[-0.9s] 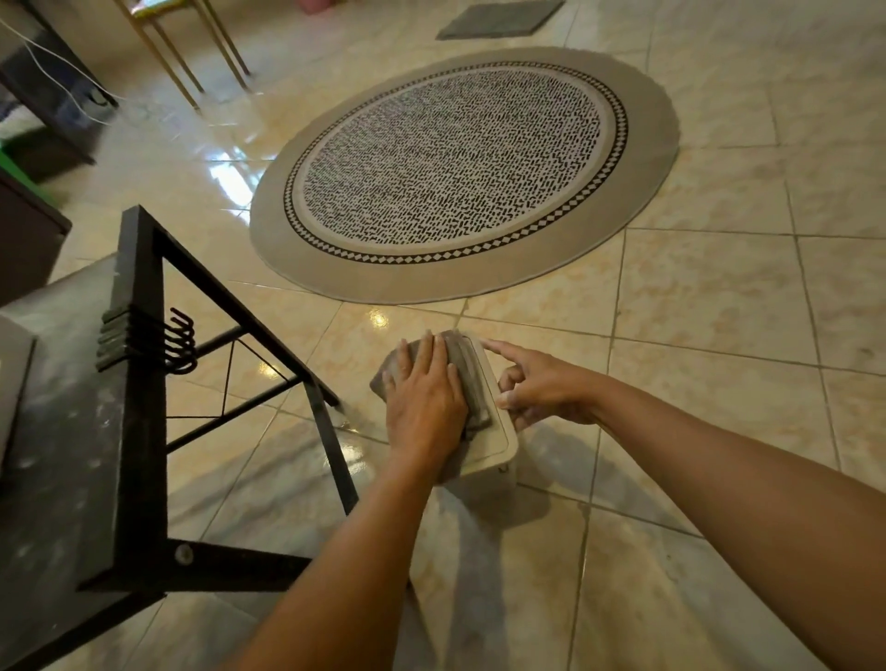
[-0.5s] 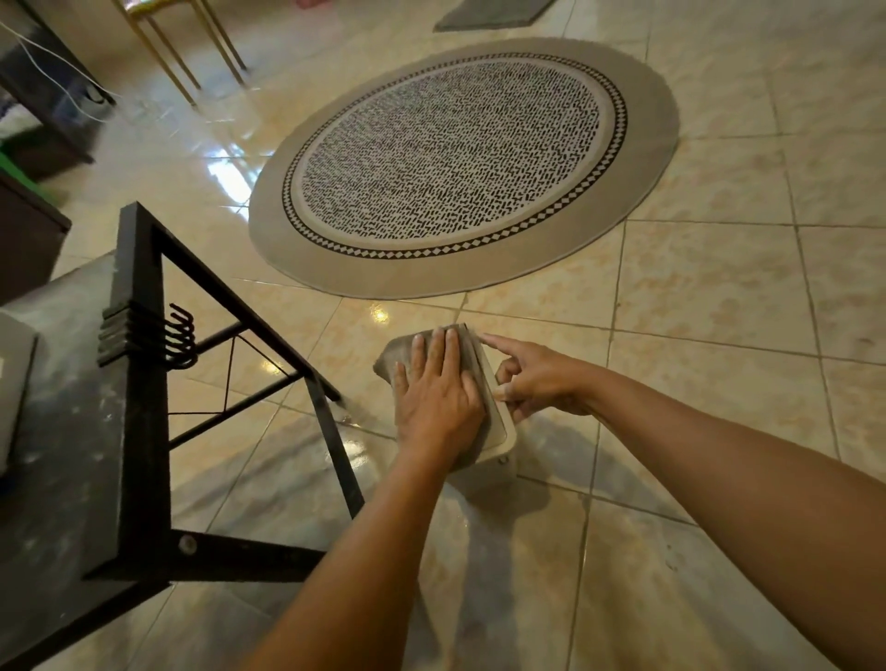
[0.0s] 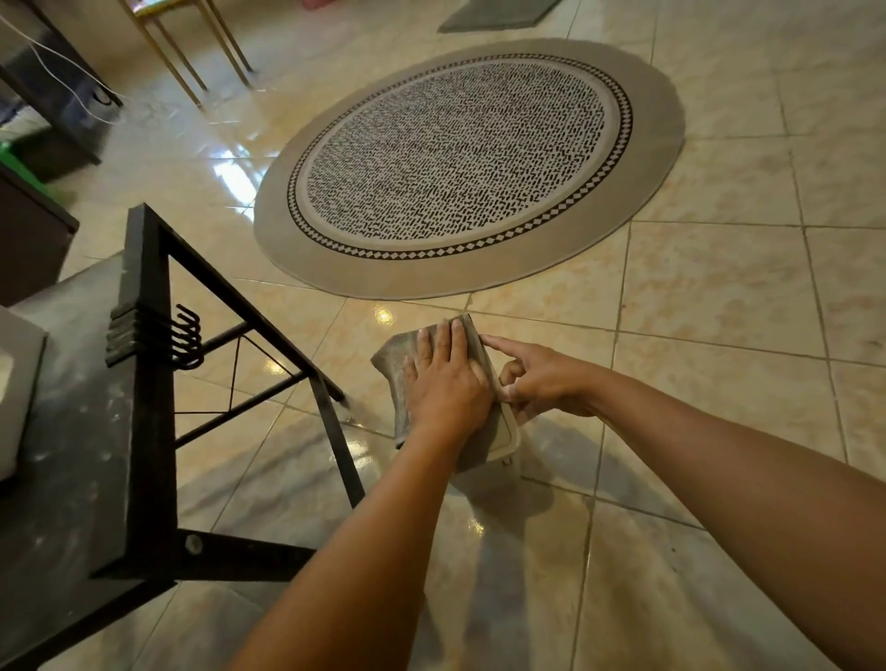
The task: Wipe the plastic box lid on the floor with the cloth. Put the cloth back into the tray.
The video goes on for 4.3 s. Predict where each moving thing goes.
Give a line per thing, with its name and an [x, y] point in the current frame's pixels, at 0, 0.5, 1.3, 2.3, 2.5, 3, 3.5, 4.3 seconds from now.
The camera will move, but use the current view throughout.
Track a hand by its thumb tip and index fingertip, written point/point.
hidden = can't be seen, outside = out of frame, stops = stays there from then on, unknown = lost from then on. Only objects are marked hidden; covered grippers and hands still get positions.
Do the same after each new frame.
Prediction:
folded gray cloth: [442, 392] [448, 418] [455, 446] [447, 427] [430, 417] outside outside outside
left hand: [484, 361]/[456, 318] [491, 399]/[478, 351] [502, 426]/[475, 372] [407, 397]/[401, 407] [413, 370]/[401, 365] outside outside outside
right hand: [507, 398]/[481, 333] [506, 399]/[477, 336] [505, 401]/[479, 336] [491, 403]/[479, 343] [473, 359]/[474, 312] outside outside outside

